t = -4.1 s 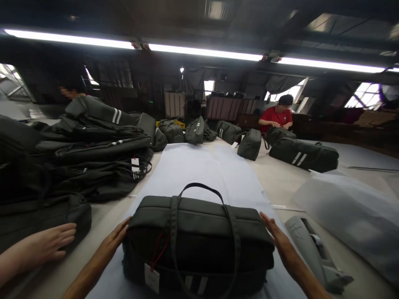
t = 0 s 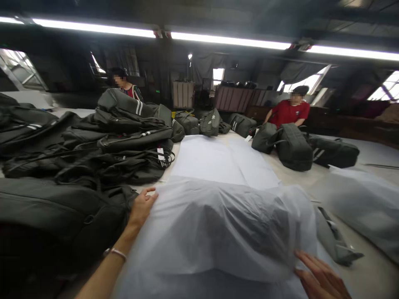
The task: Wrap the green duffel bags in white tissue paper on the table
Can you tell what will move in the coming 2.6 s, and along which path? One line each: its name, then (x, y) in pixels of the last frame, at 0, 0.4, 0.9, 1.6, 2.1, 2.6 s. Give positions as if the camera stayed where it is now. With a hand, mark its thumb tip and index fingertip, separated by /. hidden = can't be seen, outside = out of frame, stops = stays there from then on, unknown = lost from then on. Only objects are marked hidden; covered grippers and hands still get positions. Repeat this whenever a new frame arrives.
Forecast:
white tissue paper sheet: (221, 233) (225, 218) (230, 222) (228, 219) (227, 228) (227, 239)
left hand: (158, 193)/(156, 190) (204, 177)/(204, 161) (230, 222)/(237, 198) (231, 240)/(247, 234) (230, 297)/(245, 287) outside

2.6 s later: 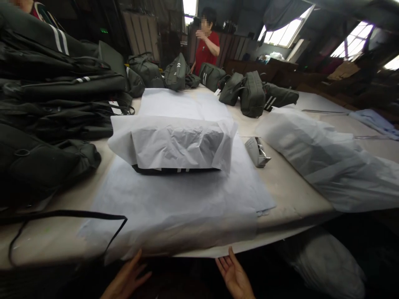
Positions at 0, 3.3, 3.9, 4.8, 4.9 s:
white tissue paper sheet: (178, 162) (181, 128) (179, 119) (183, 126) (183, 125)
right hand: (232, 247)/(227, 247) (227, 121)/(226, 125) (214, 128)/(211, 111) (213, 126)/(215, 127) (213, 125)/(215, 127)

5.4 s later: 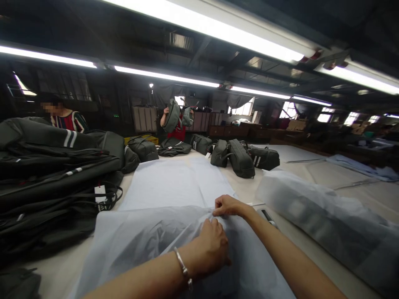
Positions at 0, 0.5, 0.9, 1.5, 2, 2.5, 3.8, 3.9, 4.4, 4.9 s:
white tissue paper sheet: (175, 245) (177, 252) (179, 252) (187, 248) (184, 255) (185, 258) (167, 267) (166, 266) (172, 264) (170, 265)
piece of clear tape: hidden hidden hidden hidden hidden hidden (218, 215) (220, 213) (222, 218) (228, 226)
left hand: (232, 267)/(221, 232) (231, 259)/(223, 226) (222, 253)/(223, 227) (218, 248)/(221, 227) (223, 247)/(222, 228) (221, 244)/(222, 228) (223, 238)/(218, 221) (226, 236)/(217, 219) (227, 226)/(219, 218) (218, 230)/(220, 221)
right hand: (216, 214)/(218, 211) (252, 224)/(250, 228) (254, 217)/(252, 227) (287, 236)/(284, 240) (286, 234)/(285, 238) (299, 255)/(301, 260) (223, 210)/(224, 211) (222, 208)/(224, 210) (232, 217)/(230, 222) (232, 218)/(235, 227)

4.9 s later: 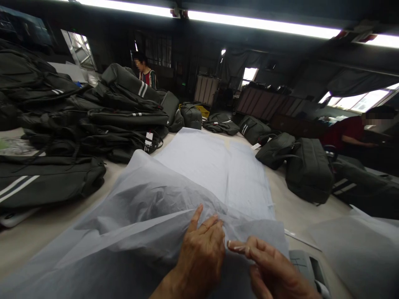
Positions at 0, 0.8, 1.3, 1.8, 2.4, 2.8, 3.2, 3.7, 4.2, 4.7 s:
white tissue paper sheet: (153, 231) (173, 215) (172, 218) (169, 219) (172, 219) (173, 219) (174, 216) (181, 212) (181, 217) (183, 237)
piece of clear tape: (239, 248) hidden hidden hidden hidden (225, 210) (226, 209) (227, 203) (223, 208) (228, 228)
left hand: (221, 239)/(230, 232) (218, 239)/(223, 243) (221, 239)/(223, 239) (217, 236)/(225, 233) (216, 233)/(226, 222) (223, 236)/(230, 227) (225, 237)/(228, 229) (224, 238)/(227, 232) (226, 238)/(231, 229) (210, 281)/(229, 274)
right hand: (251, 245)/(249, 257) (231, 215)/(238, 209) unknown

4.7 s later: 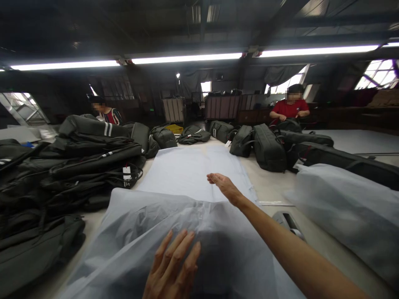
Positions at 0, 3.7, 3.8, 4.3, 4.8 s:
small tape roll with black hub: hidden (299, 240) (296, 234) (359, 287) hidden
right hand: (209, 178)/(204, 182) (301, 238)/(283, 218) (298, 229)/(286, 212) outside/(356, 275) unknown

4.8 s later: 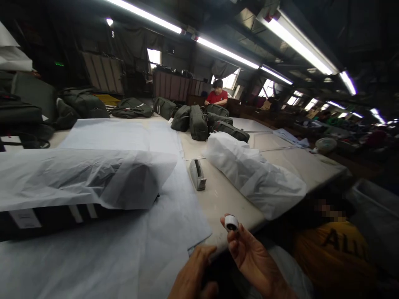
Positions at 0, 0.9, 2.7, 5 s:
small tape roll with black hub: (231, 223) outside outside outside
left hand: (215, 286)/(219, 252) outside outside outside
right hand: (238, 228)/(231, 218) outside outside outside

